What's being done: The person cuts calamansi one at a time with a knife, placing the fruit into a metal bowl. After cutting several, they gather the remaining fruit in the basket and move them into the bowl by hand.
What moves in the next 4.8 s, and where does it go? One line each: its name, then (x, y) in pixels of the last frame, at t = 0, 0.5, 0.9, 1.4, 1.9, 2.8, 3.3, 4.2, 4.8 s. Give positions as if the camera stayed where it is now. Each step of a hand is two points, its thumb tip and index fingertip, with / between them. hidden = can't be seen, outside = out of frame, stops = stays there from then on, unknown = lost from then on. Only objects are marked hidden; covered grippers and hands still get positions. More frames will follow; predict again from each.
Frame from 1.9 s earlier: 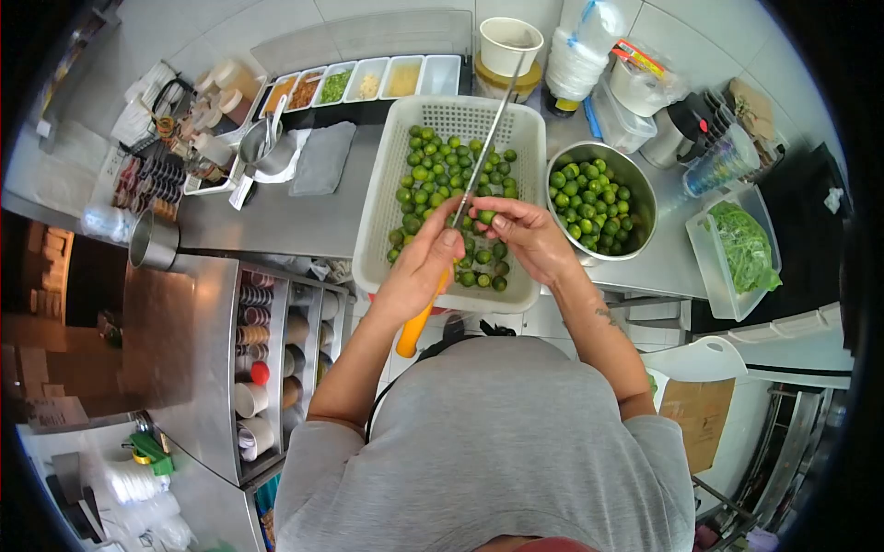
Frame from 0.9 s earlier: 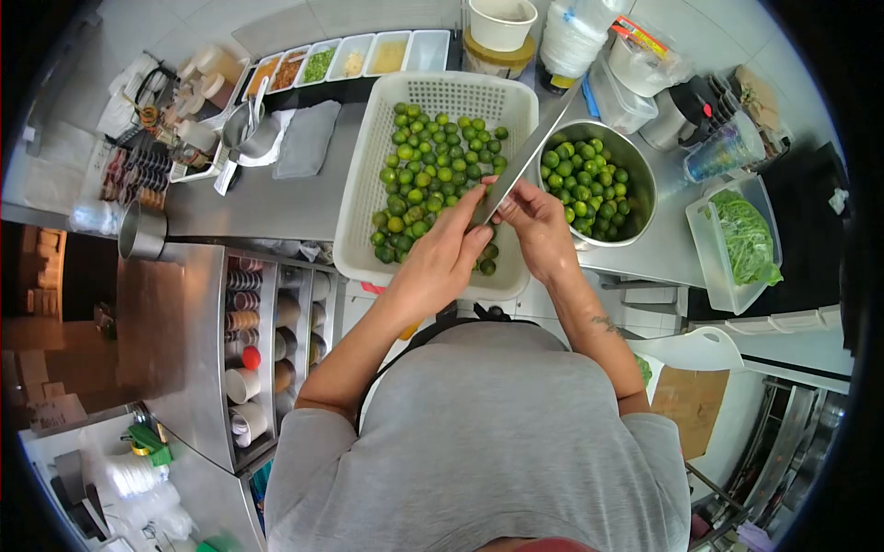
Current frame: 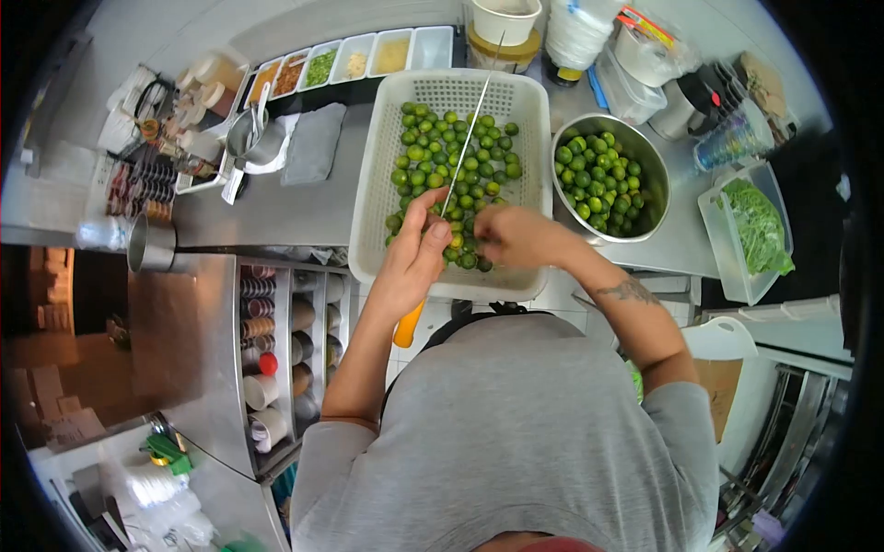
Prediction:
long knife with orange handle: (445, 208) (497, 214) (499, 211) (500, 232) (515, 205) (392, 228) (402, 242) (452, 209) (481, 222)
small green calamansi: hidden (504, 199) (505, 200) (517, 182) hidden hidden hidden hidden hidden
small green calamansi: hidden hidden hidden hidden hidden hidden hidden (470, 191) (495, 185)
left hand: (444, 221)/(442, 197) (491, 235)/(489, 199) (487, 233)/(497, 217) (497, 258)/(484, 214) (517, 226)/(506, 193) (400, 250)/(380, 222) (415, 253)/(394, 229) (443, 223)/(459, 197) (476, 254)/(457, 207)
right hand: (492, 250)/(483, 242) (514, 204)/(499, 184) (511, 207)/(497, 192) (525, 186)/(512, 172) (522, 208)/(512, 196) (474, 240)/(463, 240) (447, 212)/(435, 204) (478, 190)/(462, 178) (500, 184)/(486, 168)

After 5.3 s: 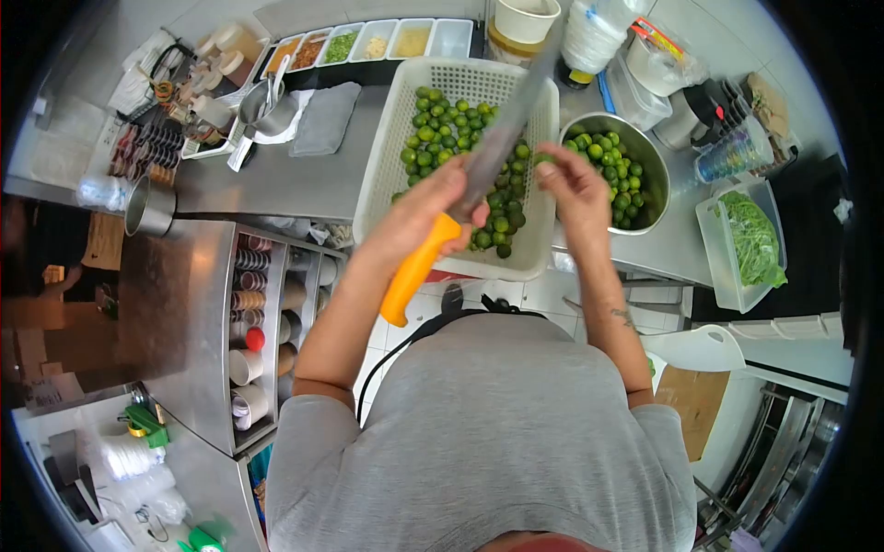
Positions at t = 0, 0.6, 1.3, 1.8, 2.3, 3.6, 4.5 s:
long knife with orange handle: (470, 189) (452, 181) (476, 182) (497, 183) (474, 192) (484, 202) (454, 181)
small green calamansi: hidden hidden (512, 166) (502, 183) hidden hidden hidden
small green calamansi: hidden hidden hidden hidden hidden (505, 169) (573, 157)
left hand: (465, 169)/(489, 166) (450, 190)/(445, 164) (474, 194)/(475, 176) (492, 206)/(485, 164) (476, 195)/(473, 172) (480, 221)/(473, 184) (453, 182)/(452, 176)
right hand: (541, 170)/(541, 150) (473, 216)/(464, 206) (523, 168)/(509, 153) (503, 185)/(490, 171) (518, 216)/(500, 197) (505, 178)/(499, 161) (571, 169)/(577, 140)

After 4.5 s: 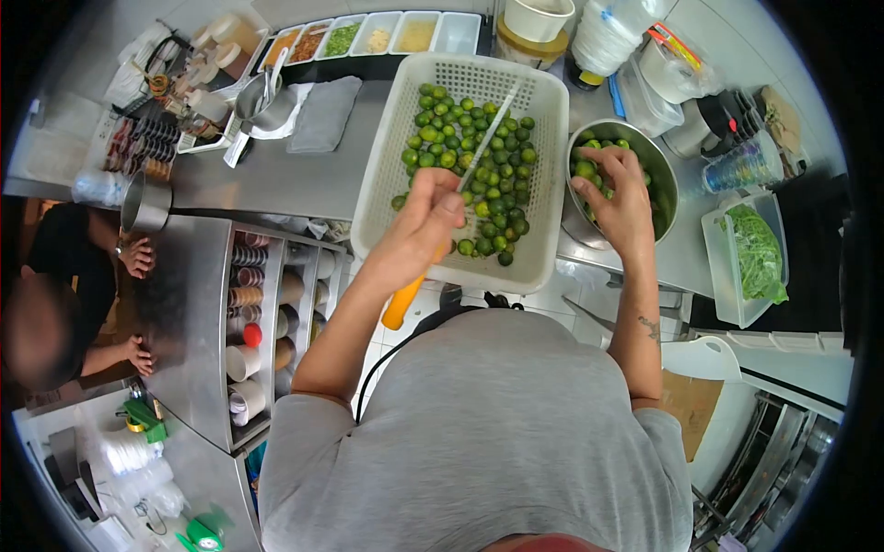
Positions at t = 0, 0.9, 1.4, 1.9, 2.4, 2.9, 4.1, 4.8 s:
long knife with orange handle: (457, 193) (459, 178) (486, 182) (495, 203) (502, 195) (471, 195) (490, 204) (504, 171)
left hand: (457, 195)/(456, 186) (452, 188)/(459, 178) (478, 198)/(481, 173) (489, 226)/(477, 182) (499, 208)/(492, 180) (468, 205)/(464, 184) (481, 227)/(470, 196) (502, 178)/(502, 167)
right hand: (580, 181)/(587, 151) (511, 184)/(495, 157) (514, 185)/(500, 164) (515, 179)/(500, 161) (515, 191)/(497, 179) (511, 215)/(499, 201) (509, 175)/(499, 158) (528, 173)/(525, 154)

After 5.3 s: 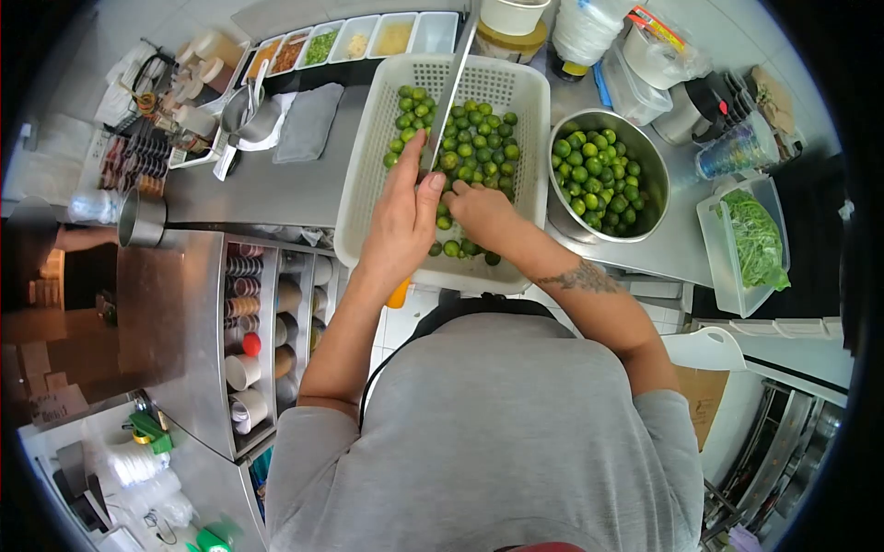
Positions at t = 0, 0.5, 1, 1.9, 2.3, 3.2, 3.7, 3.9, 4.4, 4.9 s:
long knife with orange handle: (430, 160) (427, 177) (426, 189) (451, 197) (444, 204) (468, 188) (428, 178) (414, 182) (417, 184) (460, 188)
small green calamansi: hidden hidden hidden (465, 184) (469, 179) (476, 178) (562, 153) hidden hidden hidden
small green calamansi: hidden hidden hidden hidden hidden hidden hidden hidden (455, 186) (472, 177)
left hand: (438, 178)/(419, 141) (417, 186)/(427, 163) (423, 197)/(417, 166) (446, 204)/(451, 185) (432, 212)/(441, 186) (461, 216)/(455, 175) (423, 186)/(433, 168) (415, 189)/(421, 174) (412, 199)/(423, 178) (452, 197)/(464, 179)
right hand: (472, 220)/(459, 211) (487, 164)/(467, 153) (482, 231)/(471, 223) (462, 196)/(454, 176) (467, 191)/(458, 172) (474, 175)/(464, 165) (557, 169)/(562, 141) (502, 219)/(492, 194) (465, 198)/(446, 174) (479, 181)/(465, 165)

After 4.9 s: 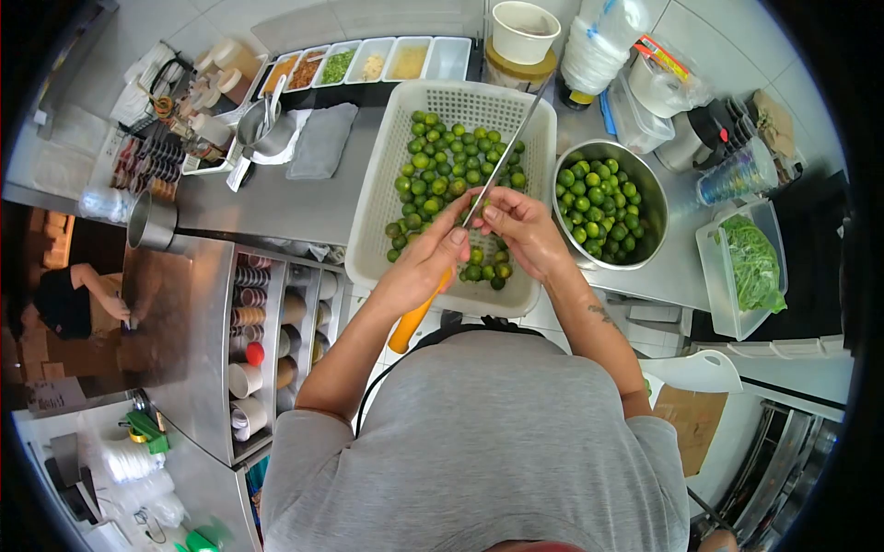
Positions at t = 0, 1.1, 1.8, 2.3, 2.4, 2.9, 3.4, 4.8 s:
long knife with orange handle: (468, 217) (501, 211) (462, 217) (431, 213) (444, 210) (462, 221) (468, 220) (374, 216)
left hand: (461, 226)/(472, 207) (495, 232)/(481, 192) (457, 223)/(456, 210) (425, 226)/(438, 205) (438, 227)/(450, 206) (461, 234)/(457, 210) (466, 252)/(451, 205) (365, 255)/(386, 204)
right hand: (486, 210)/(473, 194) (498, 211)/(492, 196) (479, 270)/(463, 261) (491, 203)/(471, 186) (491, 206)/(474, 186) (496, 205)/(478, 190) (479, 210)/(465, 196) (490, 209)/(470, 191)

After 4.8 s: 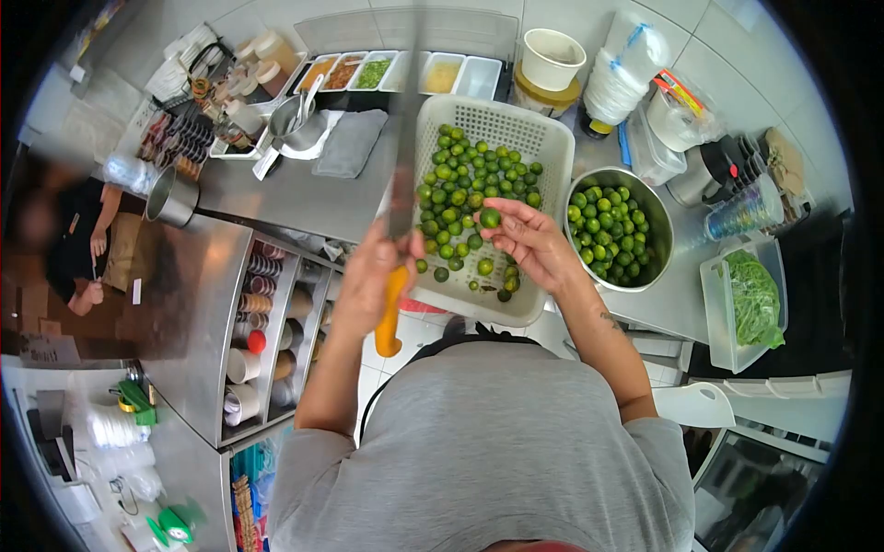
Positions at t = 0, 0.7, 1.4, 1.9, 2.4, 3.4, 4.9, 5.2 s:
long knife with orange handle: (399, 210) (473, 217) (441, 205) (450, 210) (471, 210) (534, 221) (488, 225) (505, 234)
small green calamansi: hidden hidden hidden hidden (500, 202) (532, 207) hidden hidden
left hand: (388, 243)/(410, 202) (467, 238)/(465, 213) (436, 217)/(446, 202) (444, 225)/(448, 203) (464, 227)/(472, 203) (519, 251)/(517, 207) (477, 240)/(485, 213) (495, 249)/(500, 221)
right hand: (505, 219)/(488, 202) (506, 253)/(495, 241) (486, 232)/(472, 218) (486, 247)/(470, 238) (508, 206)/(494, 187) (537, 213)/(529, 198) (523, 215)/(508, 199) (520, 227)/(505, 214)

